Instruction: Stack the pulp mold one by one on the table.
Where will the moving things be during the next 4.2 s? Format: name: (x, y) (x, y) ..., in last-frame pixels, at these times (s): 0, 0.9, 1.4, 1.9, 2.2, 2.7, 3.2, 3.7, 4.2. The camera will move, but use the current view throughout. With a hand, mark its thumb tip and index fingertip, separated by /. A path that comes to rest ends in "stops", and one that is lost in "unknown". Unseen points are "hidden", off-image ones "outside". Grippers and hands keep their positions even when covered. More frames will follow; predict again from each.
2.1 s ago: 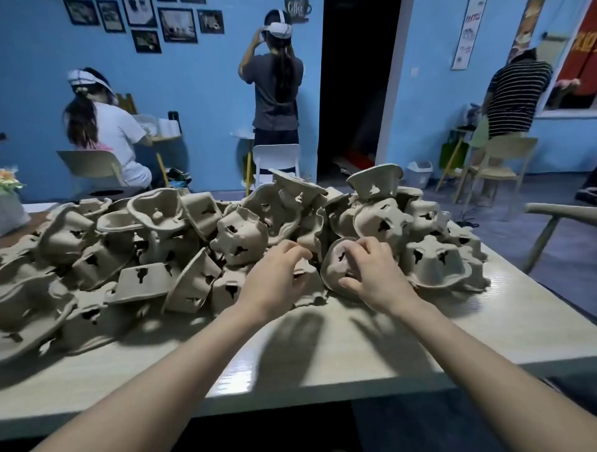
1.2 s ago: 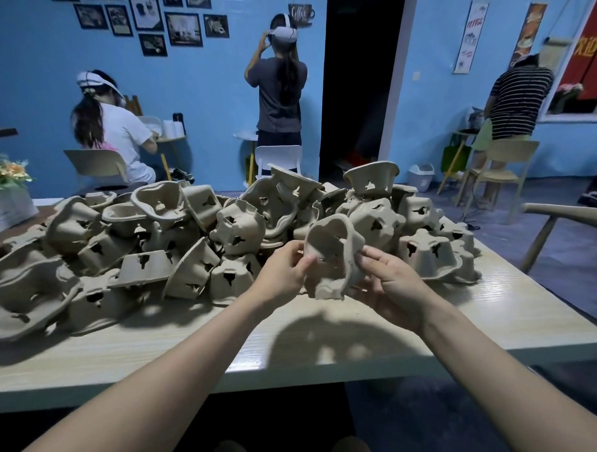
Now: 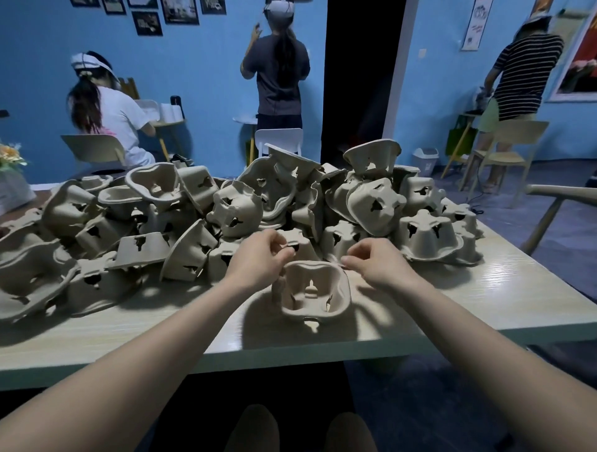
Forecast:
pulp cup holder mold: (311, 210) (314, 200) (320, 225) (310, 275) (312, 281) (315, 284) (312, 290) stops
pulp cup holder mold: (375, 207) (375, 207) (375, 207) (375, 207) (375, 207) (375, 207) (371, 207) (378, 197) (384, 199)
left hand: (291, 246)/(285, 243) (302, 190)/(294, 193) (297, 217)/(291, 224) (285, 268)/(274, 282) (285, 272)/(274, 275) (292, 266)/(282, 258) (355, 206)/(342, 199) (365, 190)/(363, 194) (375, 162)/(375, 177)
right hand: (341, 259)/(345, 260) (355, 208)/(357, 201) (349, 224)/(351, 219) (341, 269)/(340, 268) (342, 267)/(342, 267) (342, 261)/(345, 261) (387, 206)/(394, 189) (393, 196)/(396, 180) (395, 197)/(392, 183)

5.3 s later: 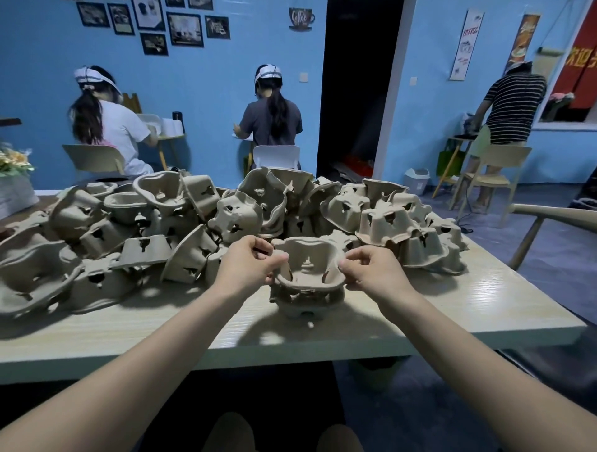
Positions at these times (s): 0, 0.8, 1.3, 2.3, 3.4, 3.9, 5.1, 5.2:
pulp cup holder mold: (310, 264) (309, 283) (311, 293) (311, 293) (311, 293) hidden hidden hidden
pulp cup holder mold: (385, 225) (385, 225) (396, 221) (380, 215) (309, 272) (319, 280) (310, 283) (310, 283)
pulp cup holder mold: (423, 247) (423, 247) (423, 247) (423, 247) (423, 247) (423, 247) (433, 235) (434, 230)
left hand: (287, 252)/(274, 251) (292, 268)/(288, 259) (388, 251)/(388, 234) (355, 218)/(354, 215) (283, 265)/(278, 272) (313, 263)/(306, 253) (417, 249)/(416, 245) (414, 242)/(414, 238)
right hand: (338, 262)/(338, 263) (338, 269)/(339, 273) (410, 289)/(409, 282) (406, 278)/(402, 273) (341, 265)/(343, 271) (355, 262)/(358, 274) (440, 291)/(443, 288) (439, 291)/(441, 288)

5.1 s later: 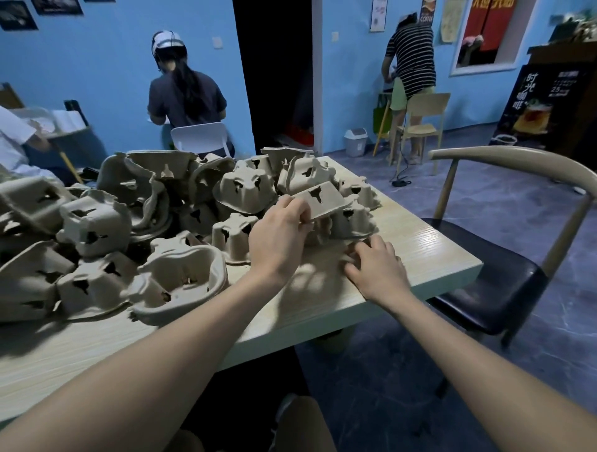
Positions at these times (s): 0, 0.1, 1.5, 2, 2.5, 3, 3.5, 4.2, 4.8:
pulp cup holder mold: (319, 201) (317, 196) (184, 215) (172, 268) (180, 280) (169, 281) stops
pulp cup holder mold: (317, 230) (317, 230) (317, 230) (317, 230) (317, 230) (307, 225) (308, 228) (273, 203) (188, 228)
left hand: (310, 219)/(307, 215) (304, 213)/(302, 208) (154, 213)/(158, 224) (143, 258)/(138, 269) (165, 257)/(156, 243) (293, 231)/(287, 221) (293, 234)/(300, 231) (223, 218)/(242, 204) (129, 215)/(150, 241)
right hand: (346, 258)/(352, 254) (345, 259)/(350, 253) (226, 209)/(233, 202) (216, 252)/(222, 260) (230, 247)/(234, 256) (340, 241)/(339, 240) (342, 251)/(345, 249) (307, 214)/(304, 218) (223, 249)/(220, 240)

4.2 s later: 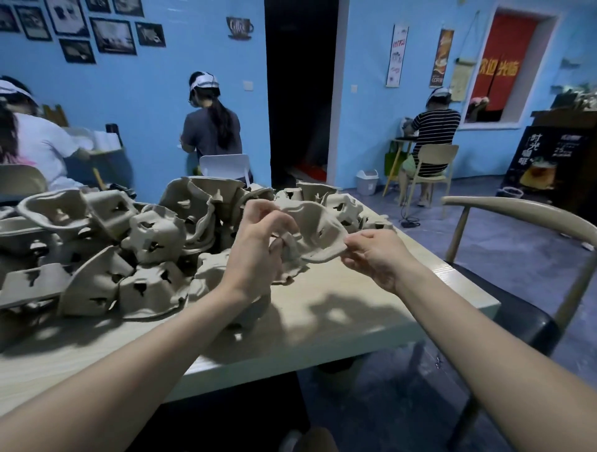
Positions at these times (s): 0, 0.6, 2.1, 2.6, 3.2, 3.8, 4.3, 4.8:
pulp cup holder mold: (312, 231) (236, 248) (229, 291) stops
pulp cup holder mold: (373, 250) (373, 250) (373, 250) (369, 249) (369, 255) (358, 248) (301, 220) (237, 222)
left hand: (275, 240)/(294, 230) (204, 230)/(216, 254) (317, 257)/(316, 244) (348, 274)/(340, 266) (348, 273)/(342, 268) (339, 245)/(336, 229) (277, 196)/(277, 196) (227, 183)/(236, 180)
right hand: (344, 243)/(344, 246) (273, 267)/(272, 258) (344, 269)/(351, 259) (367, 248)/(386, 236) (379, 252)/(385, 245) (379, 256)/(379, 243) (332, 235)/(319, 222) (260, 206)/(258, 207)

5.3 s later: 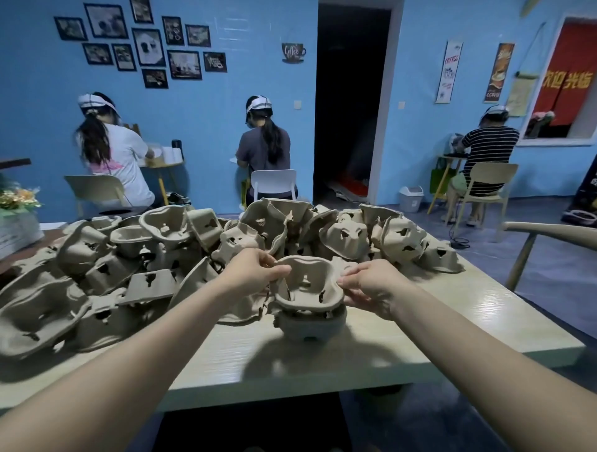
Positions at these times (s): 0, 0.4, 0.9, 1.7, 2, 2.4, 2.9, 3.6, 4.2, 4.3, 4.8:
pulp cup holder mold: (309, 284) (311, 299) (309, 291) (309, 291) (309, 291) (309, 291) (309, 291) (309, 291) (309, 291) (309, 291) hidden
pulp cup holder mold: (401, 239) (401, 239) (401, 239) (406, 235) (408, 236) (426, 257) (415, 249) (356, 247) (315, 267) (313, 273) (310, 298)
left hand: (291, 266)/(282, 273) (292, 288)/(287, 278) (335, 267)/(326, 251) (412, 242)/(385, 228) (411, 238)/(384, 220) (410, 260)/(411, 254) (394, 251)/(398, 246) (339, 221)/(333, 237) (289, 264)/(292, 266) (286, 267)/(290, 271) (288, 290)/(271, 292)
right hand: (337, 287)/(341, 281) (339, 302)/(339, 299) (362, 282)/(364, 273) (422, 288)/(429, 281) (423, 288)/(429, 280) (423, 290)/(433, 285) (432, 279)/(427, 265) (384, 246)/(383, 246) (346, 270)/(344, 270) (345, 275)/(341, 274) (340, 292)/(339, 292)

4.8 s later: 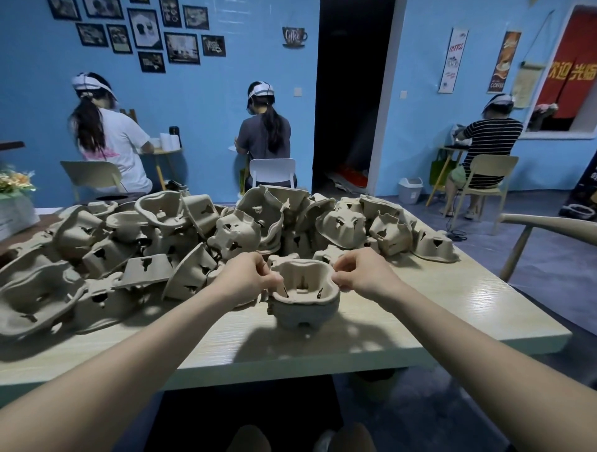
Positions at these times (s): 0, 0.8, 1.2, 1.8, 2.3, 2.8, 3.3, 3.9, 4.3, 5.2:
pulp cup holder mold: (434, 246) (434, 246) (434, 245) (427, 248) (441, 272) (406, 242) (370, 223) (306, 254) (304, 278) (286, 271)
left hand: (283, 276)/(266, 278) (398, 266)/(392, 252) (420, 279)/(413, 264) (428, 281)/(417, 265) (419, 279)/(415, 268) (408, 229)/(404, 234) (389, 239)/(380, 231) (280, 239)/(278, 252) (283, 265)/(267, 273) (386, 256)/(383, 239)
right hand: (335, 279)/(334, 279) (418, 269)/(421, 259) (442, 257)/(448, 250) (420, 249)/(433, 234) (439, 271)/(453, 254) (419, 249)/(427, 236) (393, 224)/(391, 227) (333, 258)/(336, 259) (339, 279)/(340, 281) (409, 277)/(416, 266)

